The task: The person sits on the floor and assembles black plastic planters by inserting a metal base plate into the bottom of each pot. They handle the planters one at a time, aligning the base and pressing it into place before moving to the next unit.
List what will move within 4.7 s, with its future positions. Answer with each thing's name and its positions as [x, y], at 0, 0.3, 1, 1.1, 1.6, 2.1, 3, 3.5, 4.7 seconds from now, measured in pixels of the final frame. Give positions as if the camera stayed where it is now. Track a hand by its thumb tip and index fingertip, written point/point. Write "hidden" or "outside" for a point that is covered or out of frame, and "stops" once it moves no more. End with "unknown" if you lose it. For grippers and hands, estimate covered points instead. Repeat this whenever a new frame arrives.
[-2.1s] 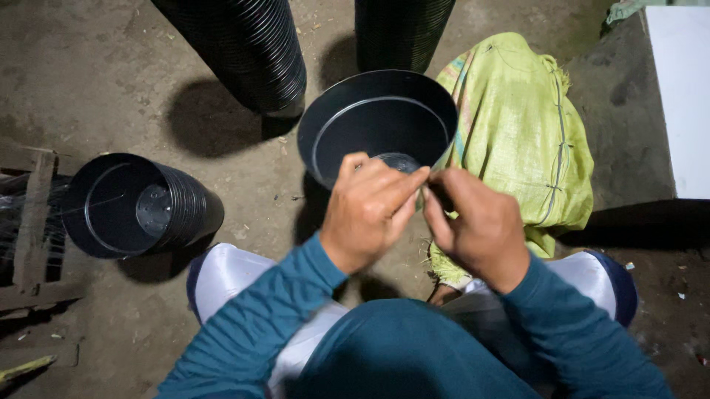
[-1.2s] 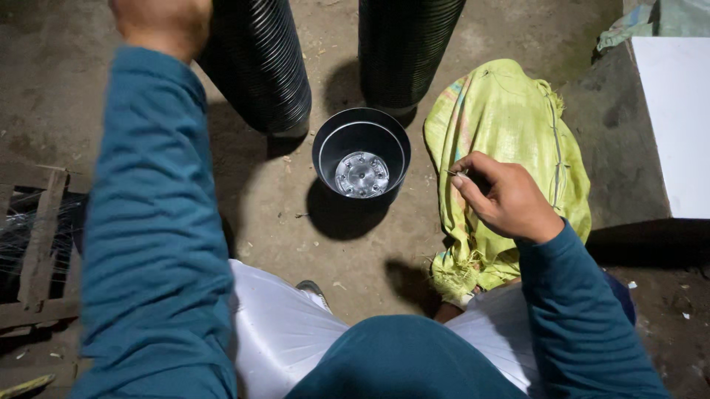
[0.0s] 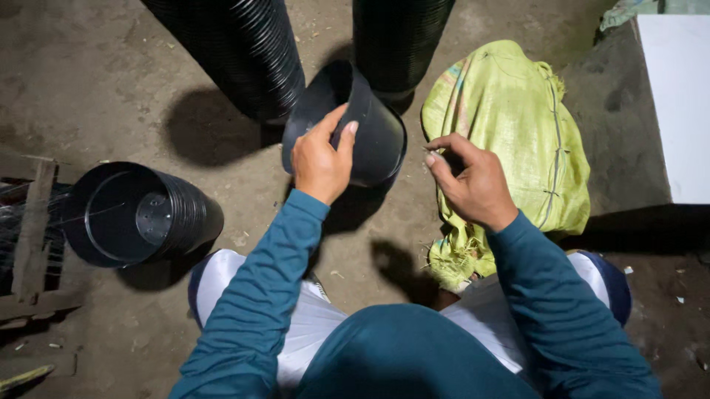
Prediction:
small metal awl: [435, 151] [408, 151] [403, 159] [404, 159] [413, 167] [452, 180] [533, 111] [405, 166] [409, 178]
black plastic planter: [346, 125] [340, 129] [366, 149] [368, 149] [372, 147] [383, 149] [440, 174] [360, 144] [367, 147]
left hand: [353, 130]/[349, 114] [357, 143]/[356, 131] [379, 169]/[381, 150] [382, 170]/[384, 150] [400, 179]/[404, 159] [406, 187]/[414, 171] [391, 246]/[407, 233] [373, 170]/[374, 159] [387, 185]/[391, 173]
right hand: [429, 160]/[432, 149] [410, 161]/[410, 148] [401, 165]/[404, 154] [402, 165]/[407, 154] [409, 174]/[417, 165] [461, 174]/[451, 174] [507, 119]/[517, 132] [410, 174]/[410, 160] [414, 188]/[415, 177]

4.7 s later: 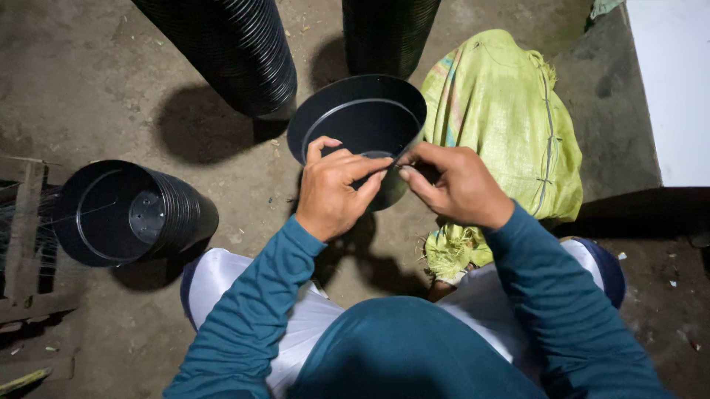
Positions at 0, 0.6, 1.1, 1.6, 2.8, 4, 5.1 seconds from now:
small metal awl: [402, 166] [485, 114] [496, 102] [417, 157] [411, 184] [463, 136] [421, 135]
black plastic planter: [358, 135] [383, 143] [431, 184] [361, 162] [364, 147] hidden hidden
left hand: [380, 173]/[384, 161] [418, 219]/[428, 200] [395, 262]/[409, 250] [366, 174]/[368, 162] [398, 196]/[401, 184] [261, 19]/[250, 8] [350, 116]/[351, 102]
right hand: [407, 175]/[408, 165] [457, 122]/[463, 129] [473, 117]/[484, 124] [425, 164]/[426, 147] [403, 191]/[417, 186] [465, 144]/[467, 137] [421, 143]/[420, 129]

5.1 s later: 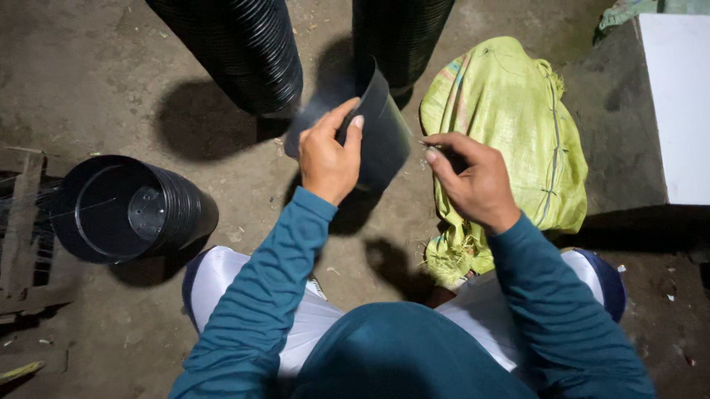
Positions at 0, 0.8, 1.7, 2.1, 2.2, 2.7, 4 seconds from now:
small metal awl: [430, 146] [411, 152] [419, 169] [500, 130] [472, 140] [525, 112] [398, 166]
black plastic planter: [355, 125] [385, 148] [372, 140] [347, 102] [368, 111] [429, 157] [355, 139]
left hand: [359, 124]/[360, 110] [391, 153]/[391, 144] [397, 178]/[402, 165] [403, 171]/[411, 155] [418, 183]/[427, 163] [386, 231]/[398, 221] [385, 167]/[386, 156]
right hand: [430, 155]/[429, 140] [412, 162]/[415, 148] [423, 181]/[424, 170] [477, 126]/[474, 143] [453, 141]/[461, 151] [499, 124]/[510, 133] [399, 176]/[403, 163]

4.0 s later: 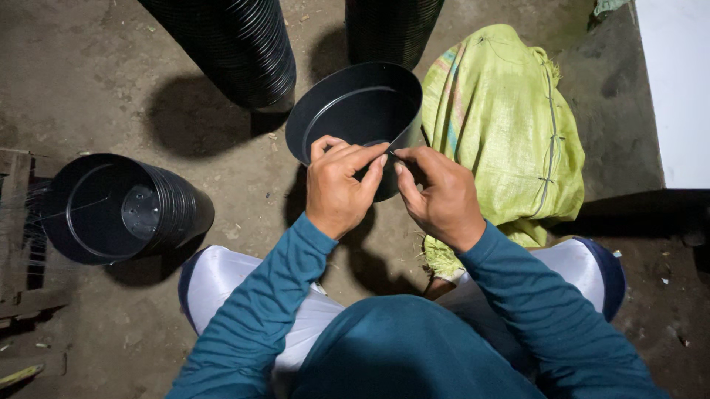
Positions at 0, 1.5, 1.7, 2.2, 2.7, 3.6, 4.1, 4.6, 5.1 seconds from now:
small metal awl: [397, 157] [522, 107] [512, 106] [458, 127] [404, 165] [415, 174] [486, 141] [441, 150] [432, 153]
black plastic planter: [357, 127] [440, 178] [435, 184] [374, 138] [369, 137] [373, 132] outside hidden hidden
left hand: [384, 159]/[385, 147] [401, 259]/[417, 240] [396, 265]/[413, 252] [385, 185]/[387, 175] [385, 167]/[388, 155] [403, 179]/[406, 163] [358, 50]/[369, 31] outside [445, 218]/[440, 199]
right hand: [398, 168]/[402, 155] [489, 121]/[505, 129] [478, 124]/[497, 129] [462, 137]/[463, 129] [405, 175]/[410, 162] [408, 178]/[420, 174] [483, 149]/[481, 144] [442, 159]/[445, 152] [431, 162]/[434, 154]

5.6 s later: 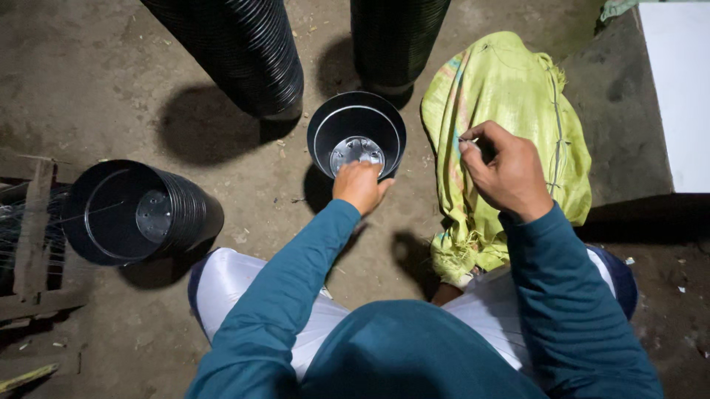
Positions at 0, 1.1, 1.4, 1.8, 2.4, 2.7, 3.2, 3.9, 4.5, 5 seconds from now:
small metal awl: [467, 141] [416, 151] [396, 152] [401, 152] [406, 161] [430, 165] [499, 121] [451, 124] [400, 162] [410, 169]
black plastic planter: [356, 139] [350, 132] [364, 133] [369, 133] [364, 131] [364, 125] [396, 115] [360, 136] [364, 141] [367, 141]
left hand: [394, 177]/[383, 169] [361, 144]/[359, 136] [379, 155]/[378, 144] [385, 156]/[384, 145] [393, 168]/[395, 157] [386, 165]/[390, 156] [401, 203]/[416, 189] [381, 170]/[384, 160] [384, 164]/[383, 154] [399, 176]/[402, 163]
right hand: [463, 146]/[468, 141] [415, 157]/[416, 145] [398, 160]/[400, 147] [401, 161]/[404, 147] [404, 170]/[411, 159] [435, 165]/[431, 166] [470, 130]/[484, 131] [454, 135]/[454, 125] [402, 171]/[405, 158] [404, 176]/[414, 170]

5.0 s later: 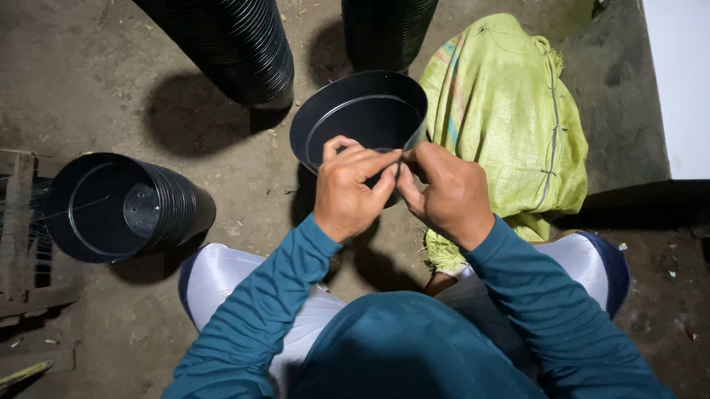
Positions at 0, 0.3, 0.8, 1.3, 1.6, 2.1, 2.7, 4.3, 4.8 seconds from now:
small metal awl: [405, 160] [409, 159] [494, 109] [539, 99] [516, 104] [478, 105] [394, 158] [441, 134] [449, 126]
black plastic planter: [359, 133] [359, 134] [377, 110] [448, 162] [437, 177] [368, 139] [360, 136] hidden hidden
left hand: [394, 167]/[397, 153] [392, 170]/[396, 157] [412, 177]/[421, 162] [416, 250]/[424, 225] [396, 256]/[413, 244] [381, 176]/[385, 164] [376, 159]/[378, 146] unknown
right hand: [399, 168]/[410, 161] [408, 170]/[416, 160] [477, 113]/[476, 127] [497, 110]/[518, 125] [483, 119]/[508, 131] [471, 109]/[469, 108] [395, 167]/[397, 153] [441, 144]/[438, 136] [449, 133]/[449, 126]

